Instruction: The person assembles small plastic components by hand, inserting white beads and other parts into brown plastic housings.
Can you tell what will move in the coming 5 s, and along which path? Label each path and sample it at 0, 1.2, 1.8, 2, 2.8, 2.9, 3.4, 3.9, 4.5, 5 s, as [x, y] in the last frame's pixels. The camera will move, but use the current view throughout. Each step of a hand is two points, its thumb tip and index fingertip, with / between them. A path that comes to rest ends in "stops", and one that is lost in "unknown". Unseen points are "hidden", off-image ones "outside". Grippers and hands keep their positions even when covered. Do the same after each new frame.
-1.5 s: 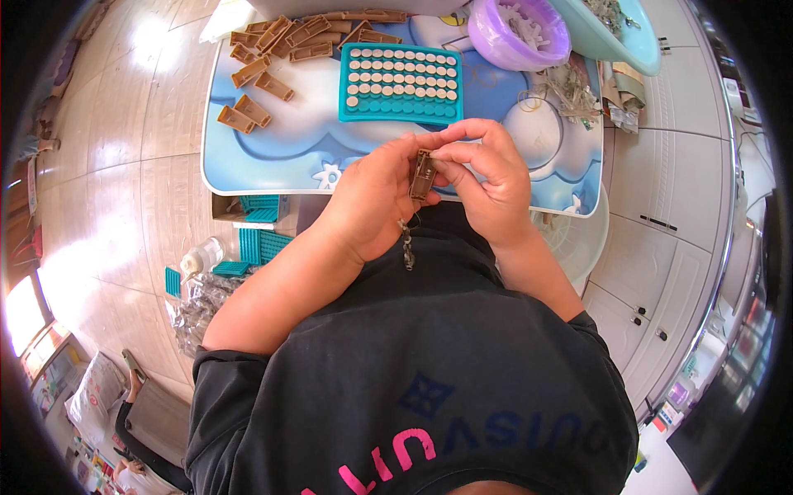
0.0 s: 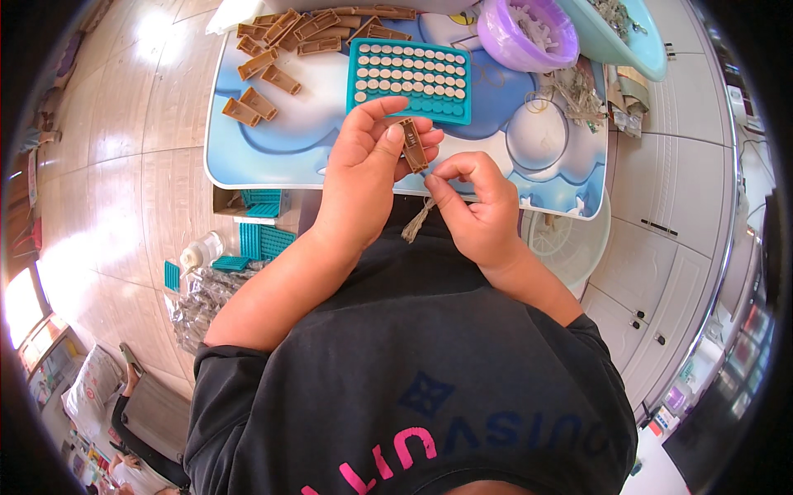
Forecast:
brown plastic housing base: [413, 146] [406, 159] [414, 143] [416, 143] [414, 143] [413, 145] [414, 141] [411, 147] [407, 164] [406, 150]
brown plastic housing cover: [281, 80] [281, 80] [281, 80] [281, 80] [281, 80] [281, 80] [281, 80] [281, 80] [282, 78] [433, 54]
bundled LED wire string: [418, 220] [401, 202] [398, 189] [399, 186] [401, 184] [401, 185] [401, 184] [401, 184] [405, 188] [404, 190]
small button battery: [460, 94] [460, 94] [424, 127] [418, 131] [418, 132] [417, 132] [416, 132] [413, 139] hidden hidden
small button battery: [450, 92] [450, 92] [450, 92] [450, 92] [415, 121] [414, 122] [416, 125] [411, 132] hidden hidden
small button battery: [439, 90] [439, 90] [439, 90] [439, 90] [439, 90] [439, 90] [437, 95] [410, 120] hidden hidden
left hand: [394, 122]/[405, 103] [392, 132]/[409, 127] [401, 117]/[414, 113] [404, 118]/[416, 112] [403, 118]/[417, 114] [403, 118]/[415, 115] [402, 117]/[416, 113] [401, 117]/[415, 114] [408, 131]/[411, 120] [403, 122]/[416, 121]
right hand: [433, 183]/[444, 175] [442, 140]/[444, 124] [432, 133]/[444, 125] [424, 138]/[434, 131] [428, 129]/[436, 120] [425, 133]/[429, 122] [444, 104]/[451, 96] [418, 129]/[428, 122] [305, 85]/[310, 66] [460, 75]/[451, 51]

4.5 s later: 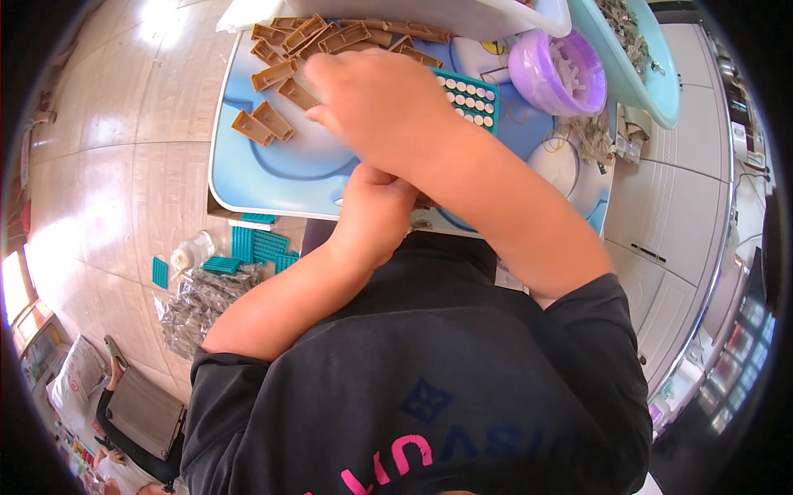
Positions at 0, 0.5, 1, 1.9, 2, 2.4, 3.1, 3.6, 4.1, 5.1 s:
brown plastic housing base: [424, 199] [424, 184] [429, 182] [463, 220] [462, 221] [464, 214] [443, 201] [444, 201] [457, 205] [481, 203]
brown plastic housing cover: [299, 95] [469, 93] [493, 173] [493, 209] [491, 213] [502, 214] [460, 208] [452, 204] [463, 204] [488, 203]
bundled LED wire string: [420, 224] [418, 225] [417, 226] [443, 264] [444, 264] [443, 259] [432, 245] [433, 243] hidden hidden
left hand: [428, 166]/[431, 153] [424, 156]/[435, 153] [428, 154]/[436, 152] [465, 186]/[485, 191] [466, 186]/[485, 191] [463, 181]/[480, 183] [426, 153]/[461, 165] [424, 147]/[462, 163] [459, 216]/[455, 141] [469, 208]/[473, 197]
right hand: [323, 105]/[330, 85] [490, 115]/[486, 91] [493, 199]/[512, 164] [483, 248]/[509, 161] [478, 250]/[502, 169] [480, 240]/[507, 182] [450, 237]/[475, 178] [445, 233]/[462, 175] [467, 225]/[478, 174] [494, 208]/[489, 185]

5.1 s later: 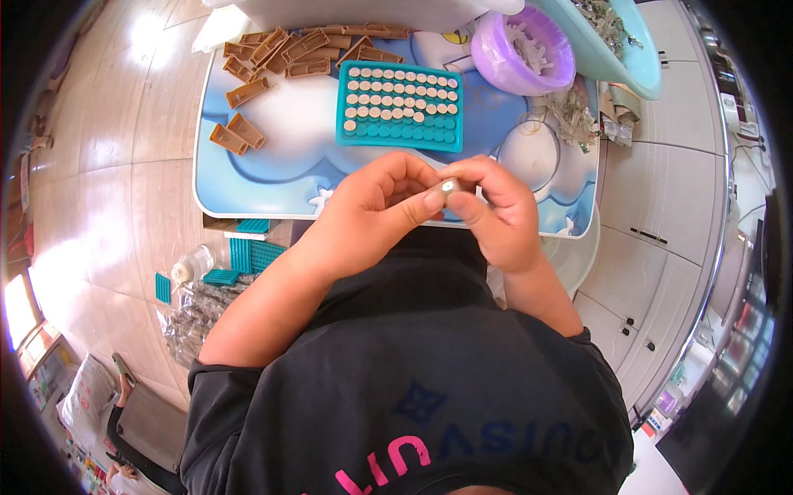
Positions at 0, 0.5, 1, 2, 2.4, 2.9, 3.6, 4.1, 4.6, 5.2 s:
brown plastic housing base: [449, 189] [440, 196] [428, 195] [422, 181] [422, 181] [413, 175] [421, 188] [422, 191] [432, 177] [436, 182]
brown plastic housing cover: [454, 187] [444, 196] [432, 196] [424, 181] [425, 182] [416, 175] [423, 188] [425, 191] [434, 176] [437, 180]
bundled LED wire string: hidden [408, 241] [407, 243] [415, 236] [417, 238] [413, 235] [409, 238] [410, 240] [427, 235] [445, 226]
translucent plastic pull tab: hidden hidden [531, 37] [455, 167] [453, 172] [450, 178] [437, 174] [438, 177] hidden hidden
translucent plastic pull tab: hidden hidden [540, 34] [473, 160] [548, 65] hidden hidden hidden hidden hidden
left hand: [437, 195]/[442, 184] [438, 182]/[453, 171] [422, 166]/[445, 166] [406, 149]/[444, 146] [406, 149]/[443, 150] [391, 145]/[430, 144] [412, 156]/[434, 167] [419, 159]/[442, 167] [417, 157]/[420, 148] [409, 172]/[406, 159]
right hand: [461, 192]/[456, 170] [507, 40]/[511, 36] [540, 43]/[542, 44] [480, 170]/[482, 162] [557, 84]/[559, 82] [457, 172]/[456, 164] [448, 181]/[453, 173] [448, 181]/[454, 178] [445, 184]/[460, 168] [442, 197]/[452, 175]

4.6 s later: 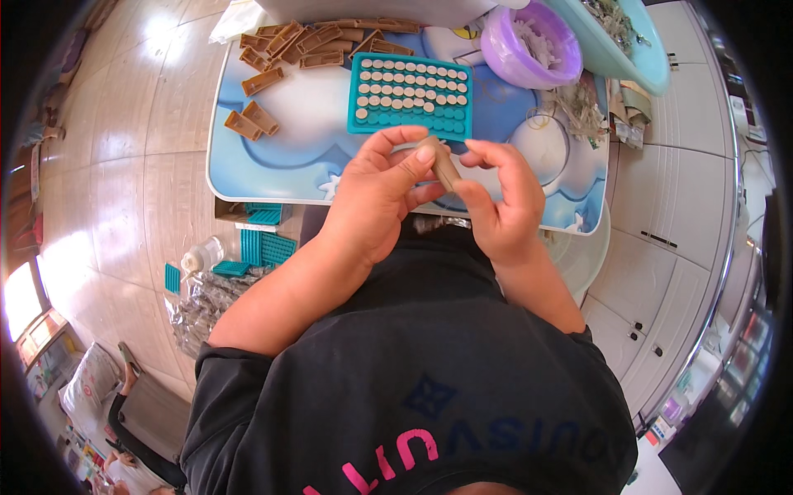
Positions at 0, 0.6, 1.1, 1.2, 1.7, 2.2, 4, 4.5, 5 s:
brown plastic housing base: [442, 166] [446, 172] [622, 209] [610, 220] hidden hidden hidden hidden hidden
brown plastic housing cover: [445, 165] [448, 169] [622, 209] [610, 220] hidden hidden hidden hidden hidden
bundled LED wire string: [436, 223] [455, 215] [610, 227] [601, 237] hidden hidden hidden hidden hidden
brown plastic housing cover: [243, 126] [243, 126] [306, 110] [322, 104] stops
brown plastic housing half: [261, 119] [261, 119] [321, 108] [340, 108] stops
brown plastic housing base: hidden hidden hidden hidden [294, 31] hidden [449, 164] [439, 167] [436, 174]
bundled LED wire string: hidden hidden hidden hidden hidden hidden [456, 170] [427, 246] [411, 226]
left hand: [428, 146]/[431, 139] [420, 160]/[417, 149] [299, 101]/[287, 77] [316, 73]/[308, 48] [311, 31]/[304, 22] [378, 156]/[381, 156] [449, 176]/[445, 167] [424, 133]/[447, 129] [431, 144]/[453, 140]
right hand: [455, 173]/[470, 157] [452, 186]/[462, 165] [624, 218]/[629, 216] [612, 227]/[617, 226] [608, 226]/[616, 223] [579, 120]/[589, 109] [471, 171]/[477, 164] [458, 157]/[463, 148] [455, 152]/[460, 147]

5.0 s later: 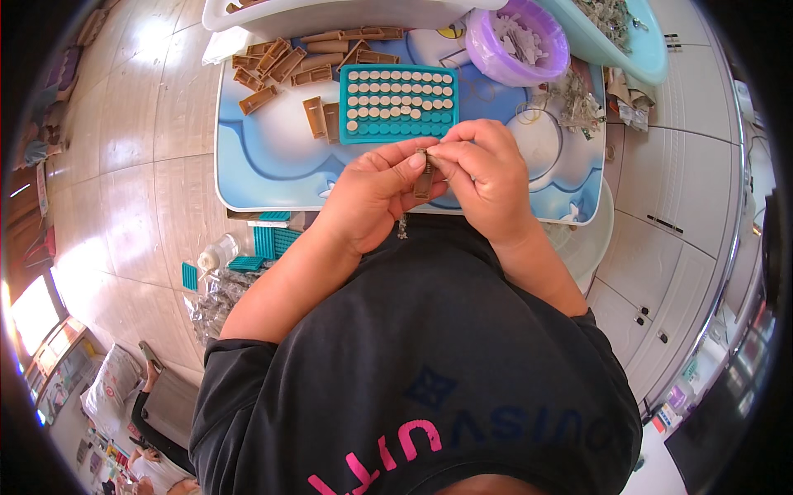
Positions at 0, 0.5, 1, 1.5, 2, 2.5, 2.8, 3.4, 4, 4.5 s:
brown plastic housing base: [424, 177] [407, 149] [407, 152] [403, 163] stops
bundled LED wire string: [403, 226] [420, 203] [413, 204] [408, 217] [414, 212] stops
small button battery: hidden hidden hidden [446, 103] [413, 146] [412, 148] [412, 147] [410, 147] [409, 148] hidden
small button battery: hidden hidden hidden hidden hidden [436, 101] [434, 106] [412, 137] [411, 142] hidden
small button battery: hidden hidden hidden hidden hidden hidden hidden hidden [424, 107] [413, 138]
left hand: [417, 150]/[440, 142] [394, 134]/[405, 120] [394, 135]/[408, 122] [393, 142]/[408, 135] stops
right hand: [441, 156]/[445, 151] [416, 186]/[435, 175] [416, 189]/[418, 173] [453, 109]/[452, 97] [420, 150]/[431, 144] [443, 108]/[443, 96] [440, 113]/[441, 105] [424, 141]/[429, 134] [434, 114]/[437, 103] [423, 142]/[430, 136]

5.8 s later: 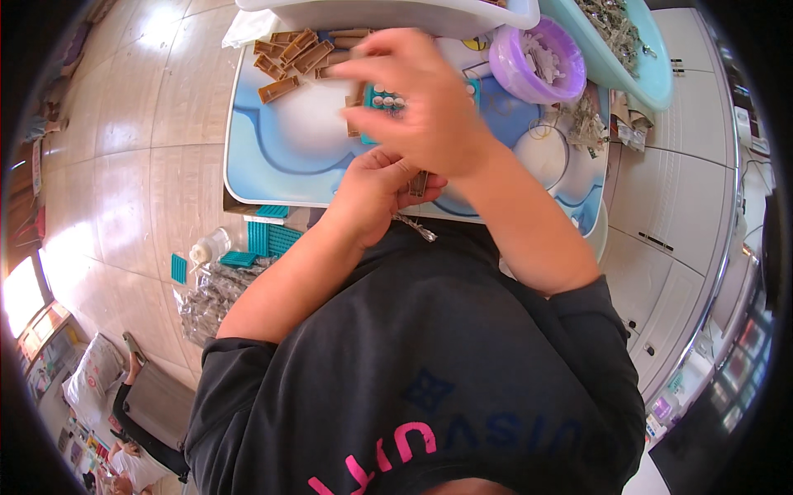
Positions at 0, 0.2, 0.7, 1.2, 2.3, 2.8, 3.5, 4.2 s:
brown plastic housing cover: [356, 95] [510, 114] [518, 155] [444, 177] [465, 174] [458, 186] stops
brown plastic housing base: [418, 182] [425, 179] [438, 177] [433, 175] [465, 178] [455, 187] [448, 182] [450, 182]
bundled LED wire string: [418, 228] [421, 231] [439, 222] [436, 228] hidden [426, 237] [436, 228] [442, 230]
translucent plastic pull tab: hidden hidden hidden hidden hidden hidden [544, 54] [566, 57]
left hand: [421, 152]/[431, 154] [426, 151]/[438, 155] [440, 149]/[449, 145] [414, 129]/[454, 146] [455, 195]/[453, 168] [456, 174]/[467, 163] [452, 158]/[464, 163] [446, 158]/[463, 161]
right hand: [362, 114]/[357, 79] [485, 129]/[511, 100] [513, 172]/[533, 140] [445, 207]/[464, 143] [477, 184]/[475, 158] [497, 146]/[494, 130] [550, 51]/[552, 50] [580, 61]/[576, 54]

